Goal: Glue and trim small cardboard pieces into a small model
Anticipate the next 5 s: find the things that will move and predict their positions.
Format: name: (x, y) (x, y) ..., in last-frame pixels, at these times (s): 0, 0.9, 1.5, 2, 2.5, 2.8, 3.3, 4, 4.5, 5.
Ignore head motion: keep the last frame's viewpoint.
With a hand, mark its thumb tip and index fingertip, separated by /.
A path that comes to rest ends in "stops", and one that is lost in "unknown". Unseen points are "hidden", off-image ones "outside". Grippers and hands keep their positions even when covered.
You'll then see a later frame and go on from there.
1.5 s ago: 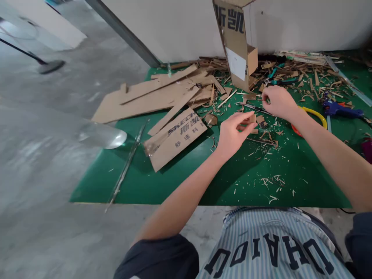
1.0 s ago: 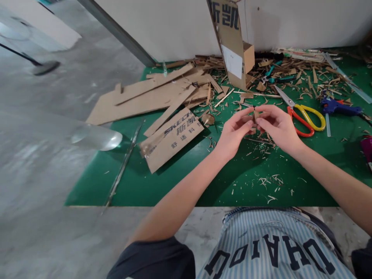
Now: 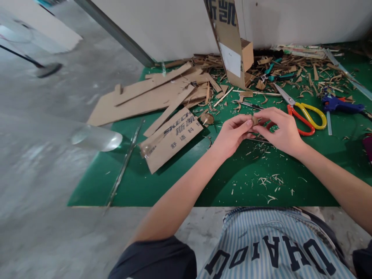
small cardboard piece: (255, 120) (247, 115) (250, 119) (248, 116) (252, 118) (253, 118) (253, 119) (251, 118) stops
blue hot glue gun: (336, 104) (336, 104) (332, 100) (307, 107) (292, 120) (291, 120) (291, 120) (291, 120) (289, 122) (288, 123)
left hand: (256, 122)/(253, 123) (248, 115)/(248, 109) (249, 119)/(250, 112) (247, 118)/(247, 114) (251, 121)/(252, 118) (250, 122)/(252, 118) (250, 122)/(252, 118) (249, 120)/(251, 118) stops
right hand: (256, 127)/(250, 119) (274, 127)/(270, 111) (335, 108)/(340, 97) (289, 114)/(297, 114) (276, 128)/(289, 129) (275, 129)/(286, 130) stops

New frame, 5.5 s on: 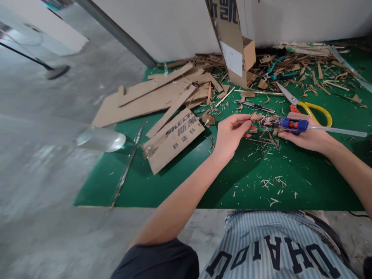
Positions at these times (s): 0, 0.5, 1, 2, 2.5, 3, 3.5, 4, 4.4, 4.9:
right hand: (277, 133)/(289, 133) (277, 134)/(287, 135) (275, 135)/(288, 135) (276, 134)/(286, 135) (276, 134)/(288, 135) (277, 134)/(289, 135) (276, 134)/(288, 134) (276, 133)/(288, 133) (277, 132)/(285, 132) (276, 132)/(278, 127)

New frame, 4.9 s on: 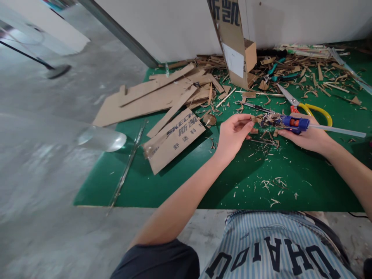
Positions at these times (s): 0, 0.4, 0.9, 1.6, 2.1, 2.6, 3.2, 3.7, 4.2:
blue hot glue gun: (293, 122) (294, 122) (293, 124) (297, 122) (296, 123) (293, 126) (298, 122) (304, 111) (308, 112)
right hand: (276, 133)/(279, 128) (278, 132)/(283, 130) (277, 134)/(280, 131) (280, 130)/(288, 132) (279, 130)/(288, 133) (277, 133)/(285, 135) (279, 130)/(288, 131) (309, 116)/(311, 107) (277, 134)/(279, 134)

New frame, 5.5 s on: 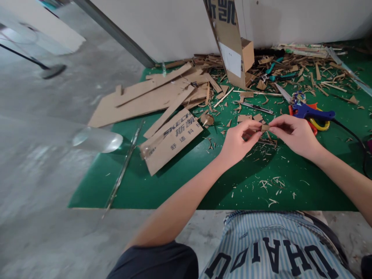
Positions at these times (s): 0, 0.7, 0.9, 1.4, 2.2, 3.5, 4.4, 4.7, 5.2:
left hand: (261, 134)/(263, 128) (261, 134)/(263, 128) (261, 135)/(264, 128) (263, 133)/(262, 129) (263, 134)/(263, 130) (265, 136)/(265, 136) (264, 137)/(265, 137) (263, 134)/(263, 134) (267, 137)/(268, 133)
right hand: (269, 129)/(267, 128) (269, 130)/(266, 129) (268, 130)/(266, 130) (269, 133)/(270, 128) (268, 134)/(264, 133) (268, 137)/(268, 139) (269, 138)/(268, 140) (266, 138)/(264, 135) (264, 140)/(266, 140)

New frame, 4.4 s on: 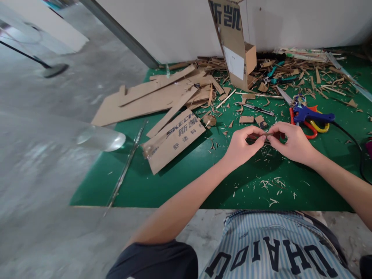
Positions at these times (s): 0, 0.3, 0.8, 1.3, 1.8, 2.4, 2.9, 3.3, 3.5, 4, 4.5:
small cardboard piece: (266, 135) (267, 132) (269, 134) (268, 134) (268, 136) (265, 130) (256, 124) (265, 131) (268, 134) (260, 127) (255, 125)
blue hot glue gun: (306, 115) (306, 115) (306, 115) (306, 115) (306, 115) (303, 112) (305, 111) (306, 117) (293, 127) (294, 116) (280, 127)
left hand: (266, 137)/(266, 138) (265, 135)/(264, 135) (269, 138)/(270, 134) (268, 133)/(266, 134) (268, 134)/(268, 136) (264, 135)/(258, 131) (258, 128)/(254, 123) (265, 134)/(265, 133) (268, 138)/(268, 138) (262, 131)/(259, 131) (258, 131)/(253, 130)
right hand: (270, 138)/(269, 141) (267, 139)/(266, 135) (266, 140)/(267, 140) (268, 136)/(267, 138) (268, 136)/(268, 139) (301, 118)/(296, 107) (310, 118)/(309, 106) (274, 129)/(278, 123) (264, 140)/(271, 128) (289, 126)/(289, 109) (304, 113)/(307, 113)

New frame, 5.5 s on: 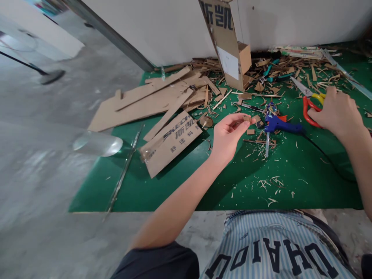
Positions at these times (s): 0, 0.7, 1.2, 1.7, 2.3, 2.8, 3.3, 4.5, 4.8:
small cardboard piece: (248, 119) (246, 119) (242, 116) (239, 115) (241, 117) (241, 116) (240, 115) hidden hidden
scissors with red and yellow handles: (309, 95) (286, 105) (281, 115) (274, 121) (272, 123) (271, 123) (276, 118) (281, 114) (281, 114)
left hand: (250, 123)/(248, 119) (249, 122)/(245, 118) (245, 119)/(241, 115) (244, 118)/(238, 117) (245, 119)/(239, 118) (245, 119)/(239, 120) (243, 118)/(239, 118) (246, 127)/(247, 129) (243, 124)/(241, 128)
right hand: (310, 111)/(326, 98) (281, 132)/(287, 104) (279, 138)/(282, 110) (275, 142)/(277, 116) (272, 145)/(274, 119) (273, 142)/(279, 121) (277, 133)/(284, 117) (276, 130)/(284, 115) (275, 130)/(284, 115)

